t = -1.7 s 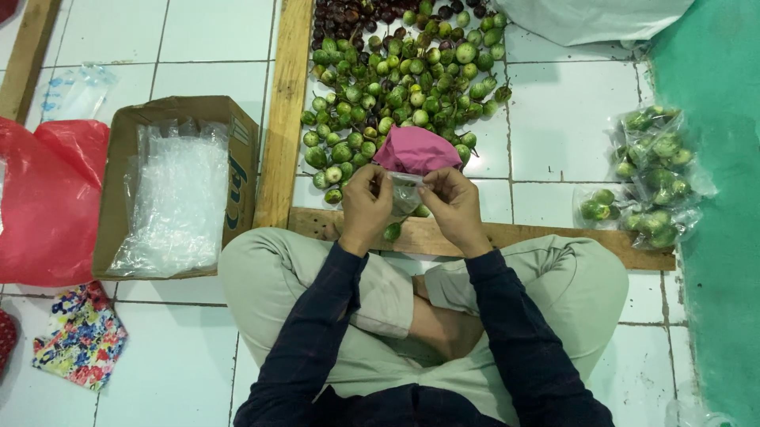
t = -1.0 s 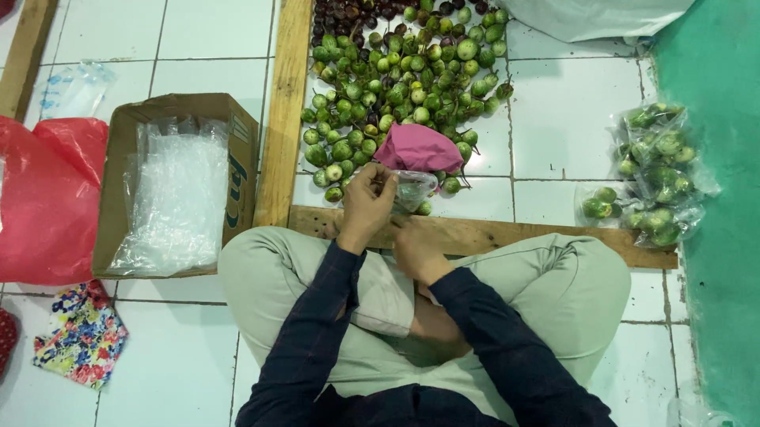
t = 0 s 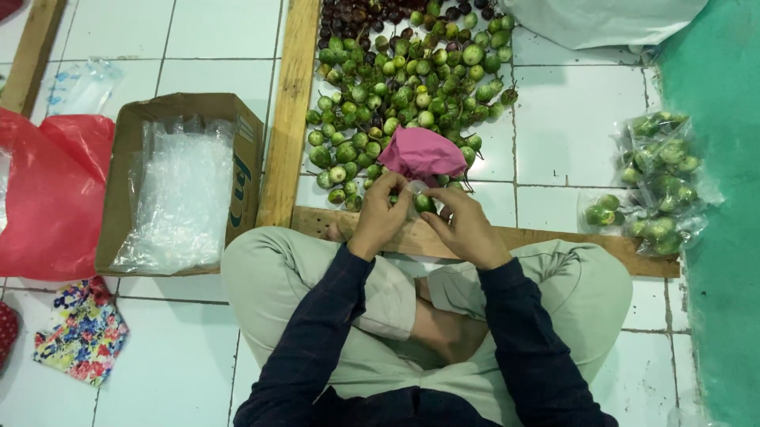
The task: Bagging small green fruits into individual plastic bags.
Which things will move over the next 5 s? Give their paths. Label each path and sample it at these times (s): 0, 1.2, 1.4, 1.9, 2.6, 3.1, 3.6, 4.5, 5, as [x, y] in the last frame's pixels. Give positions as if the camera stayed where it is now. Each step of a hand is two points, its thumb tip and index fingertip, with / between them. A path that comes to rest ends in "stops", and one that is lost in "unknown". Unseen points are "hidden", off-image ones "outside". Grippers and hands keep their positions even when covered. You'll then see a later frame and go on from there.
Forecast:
small clear plastic bag of green fruits: [412, 196] [408, 200] [404, 209] [408, 213] [408, 205] [433, 194] [439, 193] [472, 215] [579, 191]
left hand: [407, 187]/[410, 193] [402, 193]/[399, 190] [393, 191]/[391, 185] [395, 202]/[399, 191] [413, 195]/[413, 165] [412, 210]/[426, 210] [431, 190]/[440, 179] [469, 205]/[470, 201] [574, 202]/[541, 171]
right hand: [424, 214]/[422, 192] [413, 187]/[406, 173] [419, 188]/[410, 178] [430, 197]/[425, 174] [427, 205]/[408, 182] [448, 200]/[441, 165] [456, 200]/[445, 190] [476, 235]/[460, 214] [608, 182]/[601, 184]

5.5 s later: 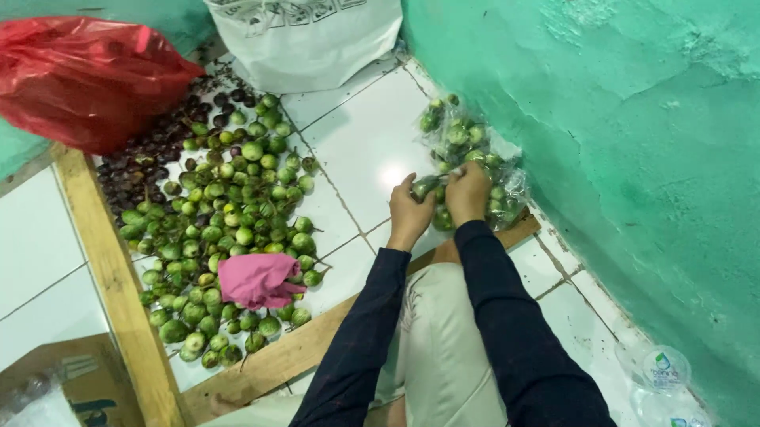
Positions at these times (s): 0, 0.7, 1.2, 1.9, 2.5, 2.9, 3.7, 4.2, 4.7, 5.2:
pink cloth: [260, 280] [260, 280] [260, 280] [253, 283] [268, 286] [285, 276] [318, 272] [249, 323] [298, 293] [295, 292]
left hand: [433, 195]/[414, 177] [384, 250]/[381, 223] [289, 386]/[280, 359] [264, 348]/[254, 337] [235, 297]/[231, 285] [240, 306]/[269, 284] [284, 316]/[276, 311] [260, 308]/[250, 301] [281, 318]/[265, 302] [285, 320]/[263, 301]
right hand: [454, 175]/[457, 173] [365, 252]/[375, 247] [343, 325]/[345, 308] [270, 309]/[257, 260] [222, 293]/[256, 241] [252, 311]/[251, 273] [301, 277]/[302, 263] [205, 350]/[216, 361] [273, 293]/[269, 298] [261, 311]/[263, 293]

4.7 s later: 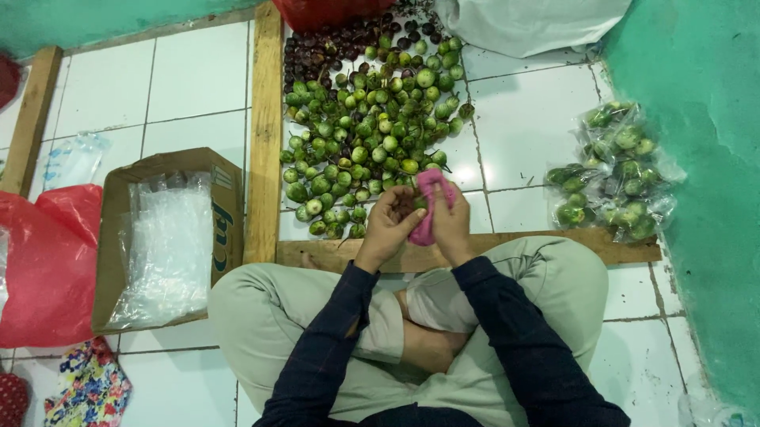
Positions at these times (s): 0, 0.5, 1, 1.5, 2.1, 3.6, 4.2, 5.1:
left hand: [424, 210]/[415, 192] [424, 214]/[414, 190] [420, 209]/[416, 188] [423, 211]/[413, 188] [431, 212]/[420, 186] [403, 196]/[415, 194] [421, 209]/[414, 197] [414, 210]/[412, 189]
right hand: [434, 185]/[425, 189] [411, 197]/[418, 184] [422, 192]/[429, 172] [428, 192]/[423, 184] [434, 189]/[439, 184] [437, 183]/[426, 194] [437, 185]/[438, 165] [416, 195]/[413, 185]

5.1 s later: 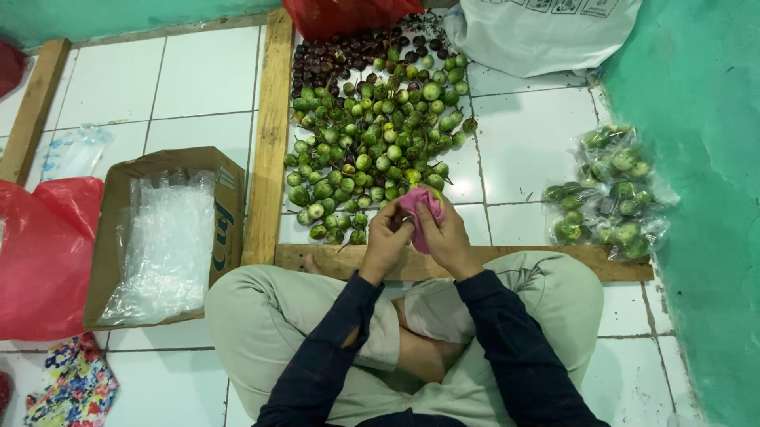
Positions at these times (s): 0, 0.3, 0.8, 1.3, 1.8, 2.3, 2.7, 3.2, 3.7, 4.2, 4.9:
pink cloth: [423, 213] [432, 215] [421, 211] [438, 207] [431, 218] [415, 211] [436, 208] [423, 216] [416, 209] [450, 203] [434, 215]
left hand: [415, 218]/[414, 197] [426, 224]/[420, 200] [405, 212]/[408, 209] [406, 202]/[419, 193] [424, 228]/[418, 225] [409, 207]/[414, 205] [407, 208]/[418, 211] [408, 206]/[417, 204] [430, 227]/[414, 217] [420, 229]/[417, 202] [426, 224]/[422, 204]
right hand: [419, 203]/[416, 193] [429, 199]/[428, 202] [406, 206]/[412, 192] [453, 194]/[434, 206] [418, 212]/[422, 213] [413, 207]/[415, 182] [429, 195]/[429, 199] [416, 205]/[411, 202] [410, 213]/[433, 171] [468, 187]/[481, 158] [433, 199]/[430, 189]

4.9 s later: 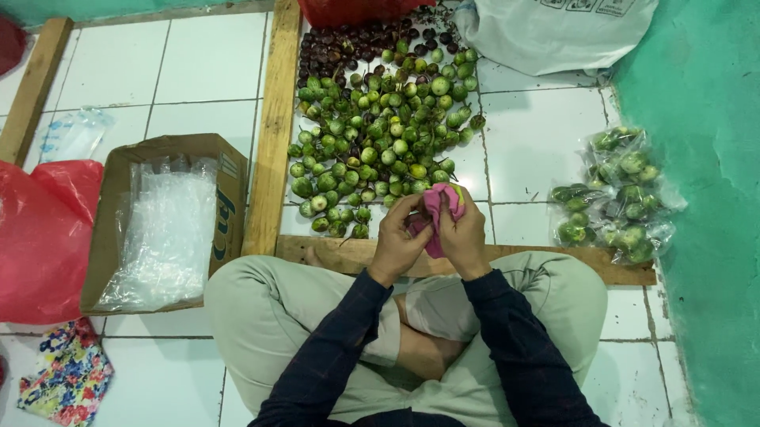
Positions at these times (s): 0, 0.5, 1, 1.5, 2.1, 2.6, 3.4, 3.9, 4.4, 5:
pink cloth: [441, 212] [428, 206] [433, 215] [433, 212] [434, 204] [445, 212] [427, 222] [428, 217] [437, 205] [426, 202]
small round green fruit: hidden hidden hidden [411, 204] [415, 210] [417, 215] [403, 253] stops
left hand: [432, 221]/[429, 200] [418, 210]/[419, 210] [415, 207]/[419, 209] [405, 202]/[412, 212] [429, 213]/[416, 191] [417, 212]/[412, 208] [393, 261]/[388, 255] [389, 247]/[370, 244] [345, 214]/[342, 211] [386, 222]/[387, 202]
right hand: [440, 196]/[438, 186] [425, 201]/[431, 186] [435, 195]/[428, 193] [433, 193]/[429, 191] [413, 203]/[445, 170] [439, 192]/[452, 178] [420, 210]/[428, 203] [419, 202]/[436, 187] [464, 178]/[451, 188] [426, 190]/[418, 180]

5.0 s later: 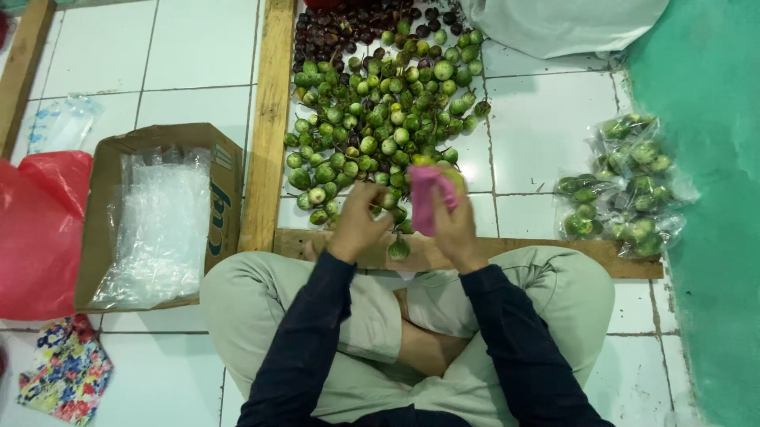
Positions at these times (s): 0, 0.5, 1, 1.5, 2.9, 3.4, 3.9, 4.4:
pink cloth: [430, 196] [423, 216] [412, 203] [431, 206] stops
small pale green fruit: [388, 199] [411, 207] hidden hidden hidden hidden hidden hidden
left hand: [388, 215]/[388, 195] [413, 217]/[412, 202] [405, 221]/[411, 196] [414, 218]/[414, 196] [418, 209]/[419, 190] [419, 208]/[416, 190] [421, 209]/[417, 192] [416, 205]/[412, 192]
right hand: [429, 183]/[421, 172] [416, 197]/[412, 193] [404, 209]/[405, 184] [437, 184]/[418, 184] [438, 187]/[429, 189] [431, 185]/[422, 185] [431, 186]/[426, 182] [423, 194]/[426, 188]

